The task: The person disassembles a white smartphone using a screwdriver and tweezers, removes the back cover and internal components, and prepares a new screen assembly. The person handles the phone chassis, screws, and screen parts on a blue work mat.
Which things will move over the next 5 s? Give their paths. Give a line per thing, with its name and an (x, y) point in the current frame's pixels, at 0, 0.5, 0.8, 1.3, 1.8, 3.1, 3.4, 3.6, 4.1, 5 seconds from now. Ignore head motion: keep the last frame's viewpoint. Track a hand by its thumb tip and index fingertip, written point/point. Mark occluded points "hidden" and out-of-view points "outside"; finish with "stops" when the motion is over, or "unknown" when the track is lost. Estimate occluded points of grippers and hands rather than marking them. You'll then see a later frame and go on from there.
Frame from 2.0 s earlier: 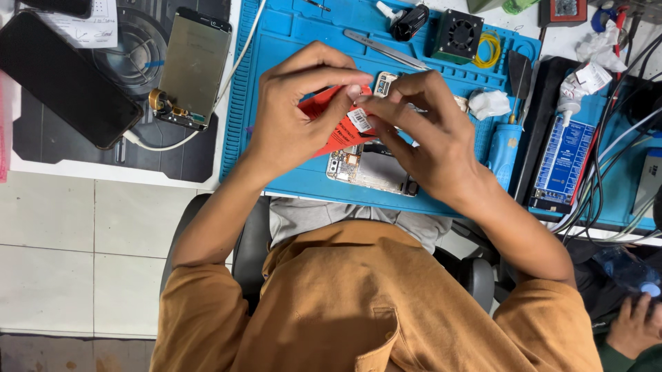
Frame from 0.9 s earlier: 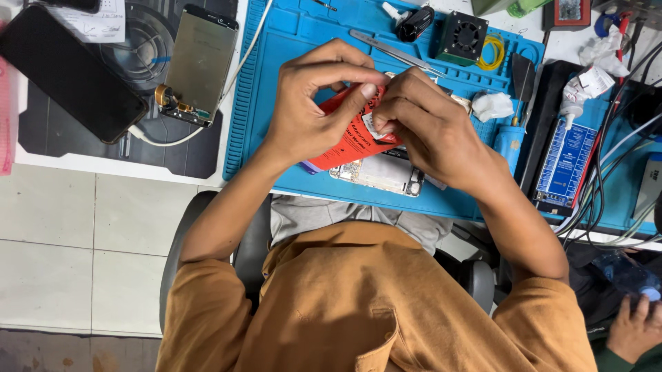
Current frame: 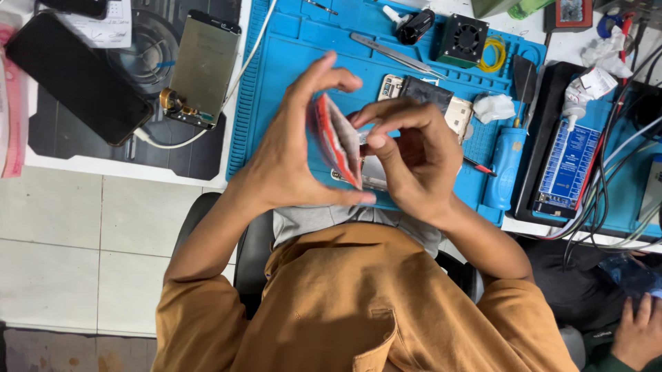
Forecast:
red and purple screen package: (336, 142) (325, 141) (317, 127) (326, 127) (331, 130) (267, 29) (258, 49) (273, 66) stops
new Meetoo screen assembly: hidden (338, 145) (345, 146) (357, 148) (369, 150) (407, 161) (413, 152) (415, 138) (434, 125) (433, 121)
left hand: (367, 196)/(327, 67) (370, 178)/(345, 78) (351, 117)/(367, 74) (340, 105)/(364, 78) (373, 144)/(340, 69) (289, 48)/outside (319, 34)/(305, 3) (379, 148)/(380, 77) (421, 182)/(399, 71) (424, 185)/(388, 64)
right hand: (375, 138)/(383, 130) (366, 175)/(410, 138) (358, 157)/(410, 85) (368, 142)/(423, 46) (378, 157)/(473, 72) (462, 209)/(473, 200) (519, 242)/(466, 188) (517, 239)/(462, 177) (443, 193)/(549, 156) (439, 205)/(570, 187)

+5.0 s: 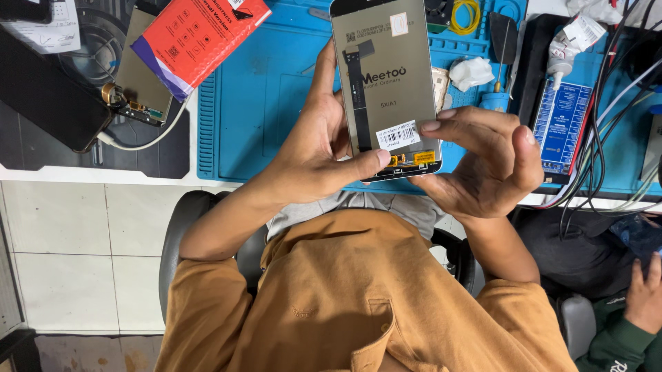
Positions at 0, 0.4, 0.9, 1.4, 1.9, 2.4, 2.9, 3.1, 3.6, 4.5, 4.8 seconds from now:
new Meetoo screen assembly: (386, 85) (385, 83) (384, 85) (427, 119) (405, 101) (381, 73) (442, 86) (522, 83) (533, 86) (522, 98) (522, 102)
white phone chassis with exposed circuit board: (342, 150) (342, 150) (342, 150) (342, 150) (342, 150) (342, 150) (342, 150) (342, 150) (355, 149) (379, 161) (410, 145)
left hand: (386, 156)/(337, 30) (384, 155)/(332, 34) (386, 185)/(318, 42) (386, 201)/(343, 88) (388, 210)/(328, 67) (368, 113)/(347, 35) (342, 118)/(331, 36) (314, 167)/(297, 55) (305, 163)/(291, 60) (365, 171)/(325, 53) (398, 164)/(396, 76)
right hand: (407, 176)/(528, 137) (407, 172)/(522, 135) (395, 200)/(525, 139) (451, 161)/(559, 156) (461, 168)/(563, 137) (456, 96)/(411, 57) (496, 96)/(434, 60) (570, 105)/(514, 62) (563, 132)/(521, 73) (553, 141)/(504, 82) (551, 146)/(503, 84)

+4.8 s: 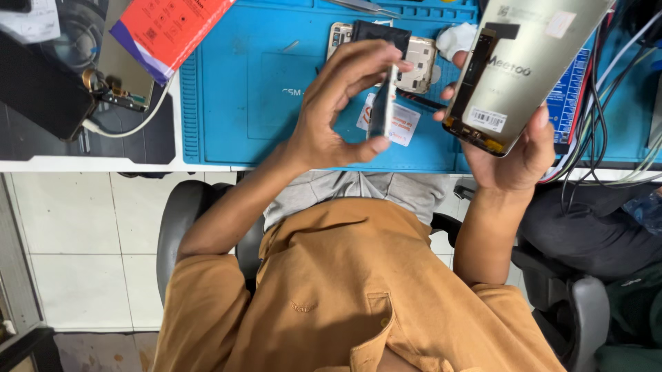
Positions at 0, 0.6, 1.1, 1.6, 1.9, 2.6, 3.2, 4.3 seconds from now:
new Meetoo screen assembly: (514, 70) (492, 80) (431, 80) (394, 122) (403, 91) (534, 70) (409, 74) (338, 92)
white phone chassis with exposed circuit board: (383, 105) (357, 83) (332, 48) (306, 33) (291, 32) (301, 66) (303, 101) (326, 117)
left hand: (388, 141)/(380, 49) (279, 33)/outside (257, 36)/outside (325, 107)/outside (304, 85)/outside (247, 58)/(281, 21) (295, 141)/(263, 53) (222, 83)/(226, 73)
right hand: (546, 113)/(495, 54) (506, 143)/(473, 65) (494, 103)/(410, 77) (500, 103)/(410, 118) (461, 205)/(454, 61) (583, 129)/(609, 17) (384, 127)/(423, 29) (328, 133)/(339, 52)

